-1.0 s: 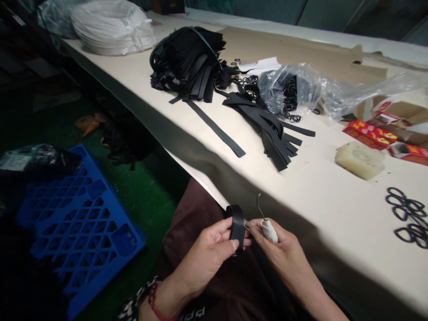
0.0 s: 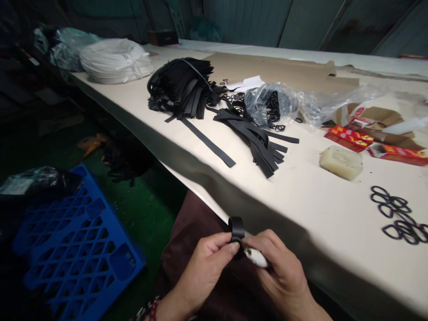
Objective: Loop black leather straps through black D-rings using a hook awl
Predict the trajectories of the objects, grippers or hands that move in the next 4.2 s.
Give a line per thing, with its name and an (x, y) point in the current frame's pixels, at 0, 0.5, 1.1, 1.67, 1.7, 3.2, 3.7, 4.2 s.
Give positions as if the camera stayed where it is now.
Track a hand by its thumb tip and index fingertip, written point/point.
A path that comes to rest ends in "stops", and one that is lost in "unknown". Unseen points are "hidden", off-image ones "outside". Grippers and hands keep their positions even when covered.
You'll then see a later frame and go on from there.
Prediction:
black leather strap with D-ring: (237, 230) (243, 228) (240, 219) (234, 231) (234, 232) hidden (244, 196) (240, 202)
white-handled hook awl: (256, 258) (251, 283) (262, 258) (259, 236) (259, 236) outside (409, 151) hidden
left hand: (242, 243)/(253, 237) (251, 240)/(262, 235) (242, 236)/(253, 235) (242, 243)/(253, 235) (242, 243)/(253, 236) unknown
right hand: (250, 250)/(241, 243) (255, 251)/(250, 263) (253, 239)/(247, 245) (239, 234)/(241, 246) (239, 234)/(241, 246) (415, 141)/(394, 151) (372, 144)/(368, 156) unknown

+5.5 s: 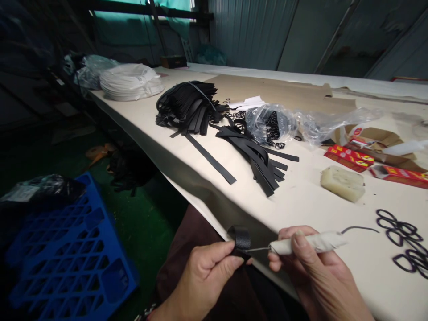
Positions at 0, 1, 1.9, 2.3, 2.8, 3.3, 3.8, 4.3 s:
black leather strap with D-ring: (241, 242) (203, 239) (207, 257) (207, 268) (201, 275) (201, 274) (210, 256) (211, 255)
white-handled hook awl: (308, 243) hidden (240, 253) (243, 253) (235, 259) (235, 278) (243, 253) (239, 259)
left hand: (241, 257)/(255, 260) (213, 239)/(222, 248) (220, 256)/(235, 260) (222, 266)/(236, 254) (217, 267)/(233, 279) (214, 263)/(231, 278) (218, 260)/(228, 252) (219, 259)/(230, 262)

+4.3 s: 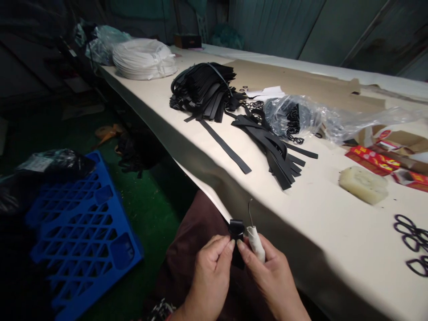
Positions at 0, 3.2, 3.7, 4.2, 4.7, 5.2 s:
black leather strap with D-ring: (237, 235) outside stops
white-handled hook awl: (255, 243) (326, 149) (337, 213) (349, 286) (420, 280) (326, 256)
black leather strap: hidden (320, 176) (269, 215) (259, 211) (283, 236) (277, 253)
right hand: (239, 240)/(243, 248) (302, 159)/(311, 165) unknown

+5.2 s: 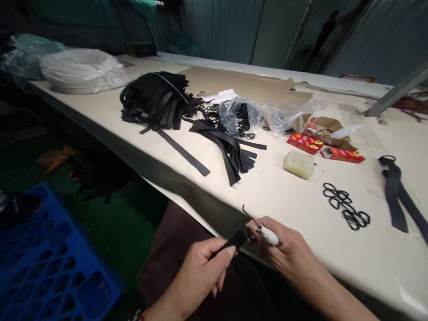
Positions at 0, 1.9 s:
white-handled hook awl: (267, 235) (211, 232)
black leather strap: (231, 245) (184, 231)
black D-ring: (251, 234) (177, 232)
left hand: (236, 244)/(233, 266) (182, 230)/(196, 234)
right hand: (265, 237)/(256, 239) (185, 230)/(194, 225)

